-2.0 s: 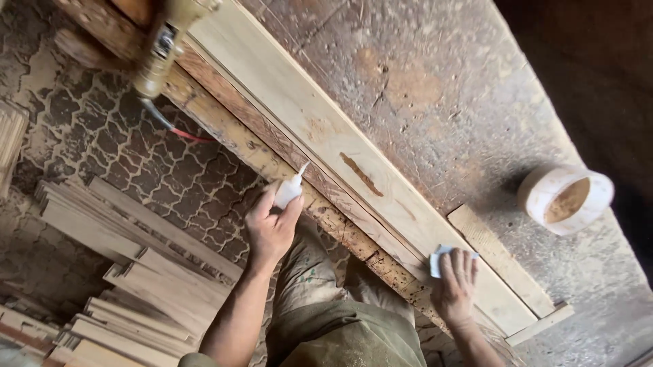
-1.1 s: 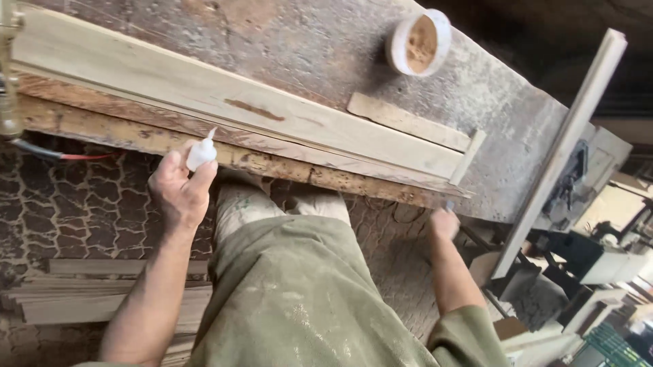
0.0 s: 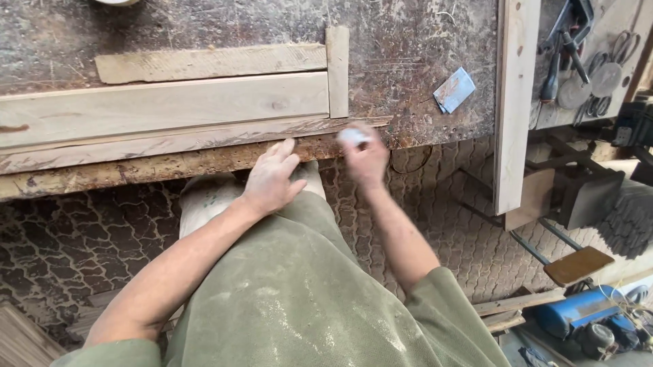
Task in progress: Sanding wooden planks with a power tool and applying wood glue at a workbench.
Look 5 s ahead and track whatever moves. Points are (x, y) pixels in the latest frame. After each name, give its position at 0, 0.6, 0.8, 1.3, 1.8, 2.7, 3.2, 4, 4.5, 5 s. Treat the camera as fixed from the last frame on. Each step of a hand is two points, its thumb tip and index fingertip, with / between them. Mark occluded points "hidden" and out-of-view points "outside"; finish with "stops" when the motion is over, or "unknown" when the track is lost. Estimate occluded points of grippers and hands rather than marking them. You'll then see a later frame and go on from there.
small white glue bottle: (353, 138) (445, 121) stops
handheld disc sander: outside outside outside outside outside (85, 210) (213, 165) (7, 182) outside outside
left hand: (304, 181)/(298, 158) outside outside outside outside (117, 252)/(118, 220) (224, 180)/(229, 179) (11, 211)/(41, 204) outside/(22, 210) outside/(35, 210)
right hand: (342, 139)/(353, 126) (403, 149)/(423, 160) (303, 188)/(313, 184) outside outside (91, 251)/(84, 216) (212, 165)/(215, 160) (7, 200)/(23, 178) outside/(1, 185) outside/(21, 189)

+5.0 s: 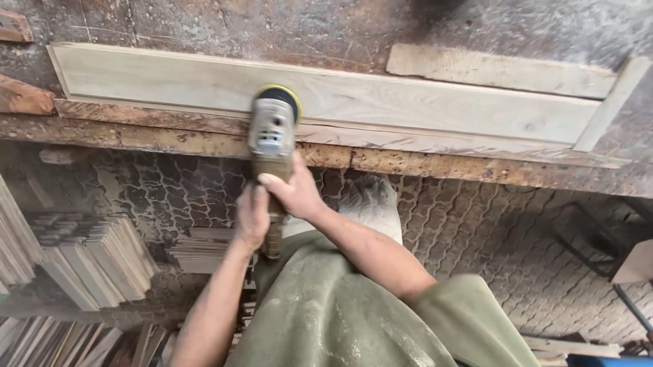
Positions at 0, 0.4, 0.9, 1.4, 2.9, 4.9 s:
handheld disc sander: (271, 161) (437, 169) (242, 148) (128, 152) (323, 178) outside
pale plank with filled streak: (321, 97) (321, 97) (321, 97) (321, 97) (321, 97) (351, 138)
left hand: (269, 187)/(280, 180) (437, 200)/(413, 199) (216, 181)/(227, 181) (112, 174)/(155, 174) (333, 270)/(316, 248) (327, 146)/(326, 155)
right hand: (259, 178)/(273, 157) (430, 185)/(423, 193) (203, 170)/(205, 154) (97, 172)/(137, 150) (296, 228)/(302, 206) (598, 168)/(614, 158)

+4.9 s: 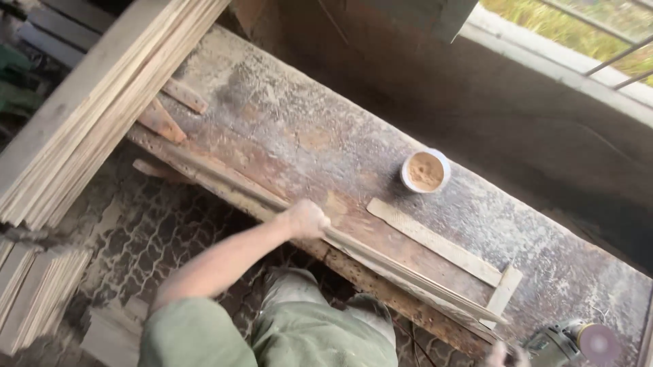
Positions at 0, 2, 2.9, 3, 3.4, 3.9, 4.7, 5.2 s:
handheld disc sander: (559, 347) (559, 347) (541, 346) (536, 333) (534, 332) outside outside outside
pale plank with brown knots: outside outside outside outside (651, 350) outside (391, 264) (338, 197)
left hand: (317, 224)/(313, 229) (274, 267)/(262, 268) outside/(526, 335) (541, 364)/(528, 330) (539, 345)/(530, 320) outside outside outside
right hand: (496, 343)/(506, 339) outside outside outside outside outside (450, 353)/(456, 321) (398, 256)/(405, 232)

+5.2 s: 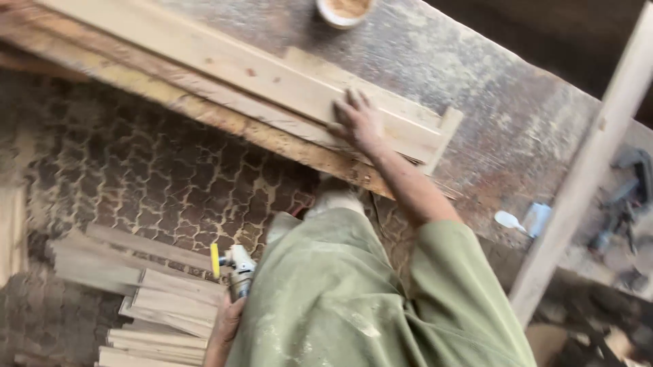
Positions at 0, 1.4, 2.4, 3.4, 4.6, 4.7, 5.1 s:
handheld disc sander: (240, 283) (248, 125) (43, 32) (358, 159) (353, 167) (366, 168) (358, 172)
pale plank with brown knots: (250, 71) (247, 86) stops
left hand: (245, 299)/(248, 286) (175, 159)/(159, 146) outside/(3, 34) (353, 167)/(353, 165) (372, 180)/(367, 188) (375, 181)/(367, 188) (368, 187)/(361, 195)
right hand: (327, 131)/(332, 101) (209, 113)/(221, 94) outside (362, 154)/(357, 153) (372, 167)/(372, 164) (380, 171)/(381, 169) (373, 172)/(373, 171)

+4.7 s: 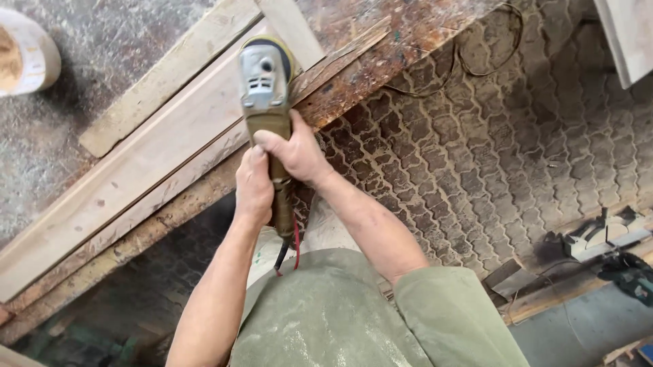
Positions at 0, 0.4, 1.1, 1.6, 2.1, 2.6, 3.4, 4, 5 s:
handheld disc sander: (268, 124) (266, 138) (267, 127) (100, 261) (72, 269) (120, 233) (138, 248) (104, 268) (46, 309)
left hand: (260, 152)/(274, 158) (263, 164)/(277, 169) (263, 154)/(270, 157) (97, 283)/(121, 270) (64, 295)/(102, 274) (133, 258)/(143, 244) (125, 274)/(148, 263) (97, 293)/(130, 275) (50, 326)/(77, 314)
right hand: (248, 140)/(261, 123) (240, 154)/(258, 135) (263, 141)/(262, 128) (94, 273)/(105, 252) (61, 283)/(74, 260) (90, 251)/(119, 223) (139, 253)/(144, 240) (92, 282)/(111, 271) (38, 324)/(42, 310)

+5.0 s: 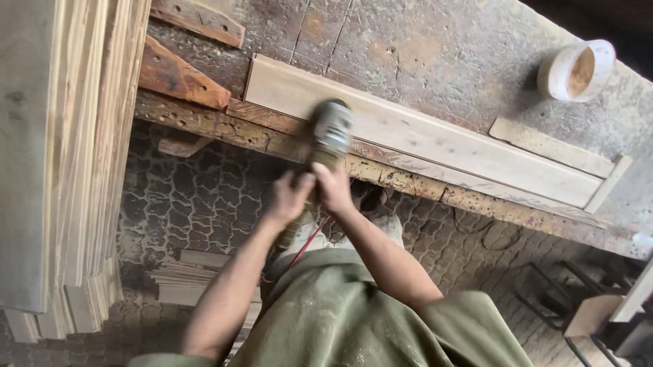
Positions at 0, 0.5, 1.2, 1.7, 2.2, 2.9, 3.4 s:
handheld disc sander: (322, 158) (356, 159) (556, 207) (269, 135) (410, 190) (473, 199) (255, 175)
left hand: (318, 176)/(314, 181) (349, 172)/(347, 177) (569, 222)/(529, 216) (267, 152)/(273, 158) (402, 208)/(389, 205) (471, 218)/(452, 212) (245, 201)/(250, 191)
right hand: (309, 162)/(310, 152) (360, 170)/(357, 160) (549, 209)/(532, 203) (263, 147)/(265, 134) (413, 198)/(416, 182) (466, 200)/(455, 204) (253, 201)/(264, 175)

